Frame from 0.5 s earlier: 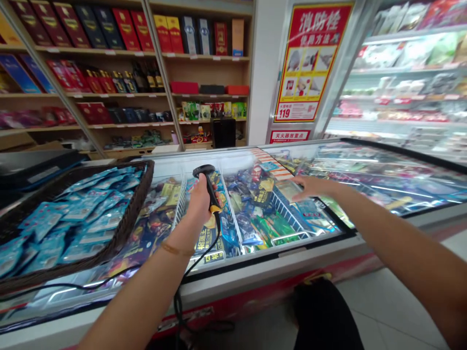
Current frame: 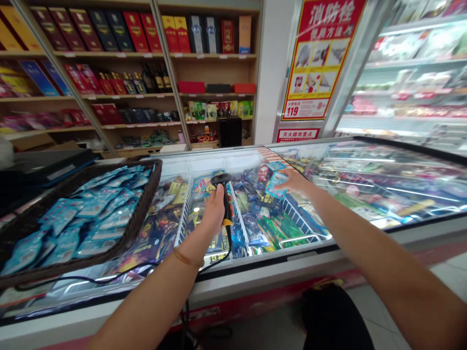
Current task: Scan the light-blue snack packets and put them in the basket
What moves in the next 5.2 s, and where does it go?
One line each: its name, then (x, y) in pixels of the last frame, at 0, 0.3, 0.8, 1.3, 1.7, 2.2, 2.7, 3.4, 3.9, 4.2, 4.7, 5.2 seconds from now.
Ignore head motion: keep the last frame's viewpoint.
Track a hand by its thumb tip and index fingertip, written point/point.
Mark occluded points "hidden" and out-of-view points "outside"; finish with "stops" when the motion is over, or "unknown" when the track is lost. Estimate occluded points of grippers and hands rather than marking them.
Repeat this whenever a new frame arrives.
black and yellow barcode scanner: (225, 195) (219, 192) (221, 193) (220, 193) (223, 194) (225, 194) (237, 196) (243, 198) (181, 178) (102, 194) (121, 195) (213, 188)
light-blue snack packet: hidden (237, 181) (238, 180) (238, 175) (246, 175) (243, 179) (248, 167) (249, 164) (222, 172) (162, 174) hidden hidden
light-blue snack packet: (277, 165) (277, 165) (277, 165) (277, 165) (277, 165) (277, 165) (277, 165) (277, 165) (277, 165) (277, 165) (277, 165) (267, 168)
left hand: (222, 180)/(226, 194) (217, 178)/(221, 192) (220, 179)/(224, 191) (219, 179)/(224, 191) (222, 180)/(226, 193) (224, 181)/(227, 194) (239, 187)/(240, 197) (248, 194)/(243, 204) (179, 164)/(184, 179) (81, 169)/(105, 187) (101, 177)/(124, 191) (211, 174)/(215, 187)

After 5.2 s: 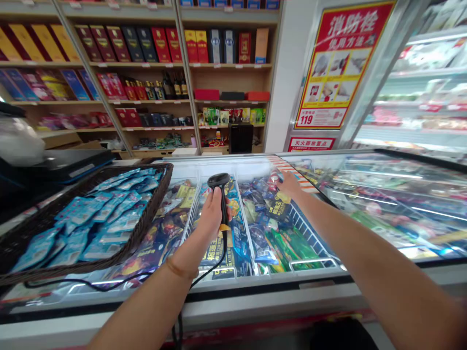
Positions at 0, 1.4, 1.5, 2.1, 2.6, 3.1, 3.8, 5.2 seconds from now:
black and yellow barcode scanner: (222, 197) (238, 204) (240, 205) (252, 211) (251, 209) (189, 194) (49, 205) (221, 202)
light-blue snack packet: (278, 178) (258, 176) (259, 175) (260, 171) (259, 172) (244, 178) (135, 185) hidden
left hand: (221, 183)/(223, 196) (239, 201)/(237, 208) (242, 202)/(240, 210) (257, 209)/(252, 217) (256, 208)/(251, 215) (190, 181)/(193, 196) (30, 175)/(58, 194) (222, 195)/(223, 200)
right hand: (277, 182)/(278, 173) (255, 175)/(259, 175) (257, 172)/(260, 175) (261, 167)/(262, 173) (261, 170)/(262, 174) (243, 175)/(247, 178) (143, 177)/(146, 173) unknown

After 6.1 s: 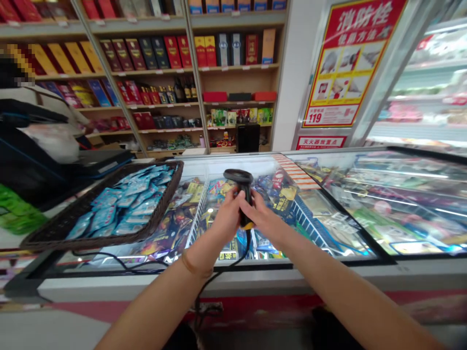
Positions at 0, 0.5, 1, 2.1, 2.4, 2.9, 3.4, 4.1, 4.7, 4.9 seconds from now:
black and yellow barcode scanner: (243, 193) (302, 204) (326, 200) (269, 189) stops
handful of light-blue snack packets: hidden hidden hidden hidden hidden (154, 172) (157, 172) (176, 161) (187, 192) (187, 195)
left hand: (245, 188)/(243, 187) (232, 210)/(229, 200) (151, 204)/(135, 186) (150, 202)/(151, 172) (154, 196)/(155, 177) (169, 178)/(159, 170) (159, 172)/(162, 173) (172, 164)/(177, 156) (209, 187)/(210, 185) (205, 188)/(205, 186)
right hand: (238, 196)/(239, 184) (291, 218)/(291, 214) (321, 211)/(318, 211) (264, 197)/(262, 193) (263, 200)/(262, 195) (263, 203)/(260, 197) (261, 204)/(258, 198) (265, 199)/(261, 191) stops

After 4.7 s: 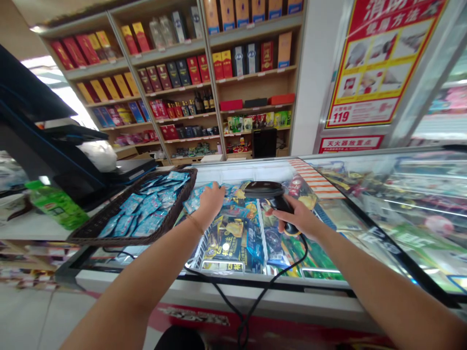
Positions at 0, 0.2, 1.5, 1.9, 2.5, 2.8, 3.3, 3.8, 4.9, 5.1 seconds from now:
black and yellow barcode scanner: (274, 199) (275, 199) (274, 203) (276, 201) (276, 199) (278, 197) (281, 192) (283, 190) (294, 199) (298, 197)
handful of light-blue snack packets: hidden hidden hidden (160, 201) (161, 198) (167, 178) (209, 186) (207, 198) hidden hidden
left hand: (219, 194)/(221, 192) (216, 195)/(217, 192) (173, 210)/(172, 193) (179, 198)/(162, 190) (167, 192)/(164, 196) (162, 180)/(160, 177) (222, 184)/(224, 180) (219, 200)/(212, 191) (202, 243)/(194, 221) (204, 224)/(197, 210)
right hand: (271, 213)/(270, 202) (272, 212)/(270, 202) (270, 216)/(268, 208) (270, 213)/(268, 204) (271, 212)/(269, 202) (273, 209)/(271, 199) (276, 206)/(275, 197) (278, 204)/(277, 196) (289, 209)/(287, 202) (291, 206)/(293, 202)

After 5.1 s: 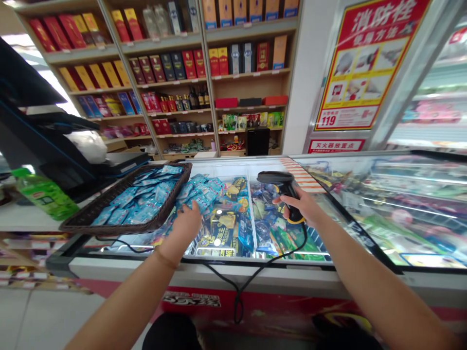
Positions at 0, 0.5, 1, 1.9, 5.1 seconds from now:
black and yellow barcode scanner: (285, 189) (286, 188) (292, 183) (295, 182) (382, 189)
left hand: (198, 215)/(192, 202) (204, 200)/(202, 188) unknown
right hand: (278, 196)/(280, 193) (281, 195)/(281, 191) (285, 191)/(286, 188) (287, 189)/(289, 187) (361, 190)/(378, 193)

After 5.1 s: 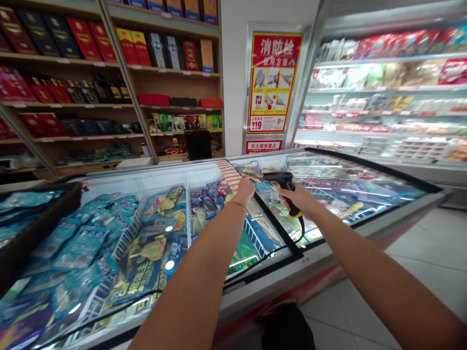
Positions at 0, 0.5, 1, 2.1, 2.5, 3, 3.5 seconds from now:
black and yellow barcode scanner: (285, 188) (229, 191) (227, 203) stops
light-blue snack packet: hidden hidden hidden (129, 222) (127, 224) (179, 192) (186, 191)
right hand: (273, 191)/(284, 191) (216, 196)/(228, 194) (215, 209)/(225, 205) (215, 208)/(226, 204) (215, 208)/(225, 205) (216, 208)/(226, 204) (216, 209)/(226, 208)

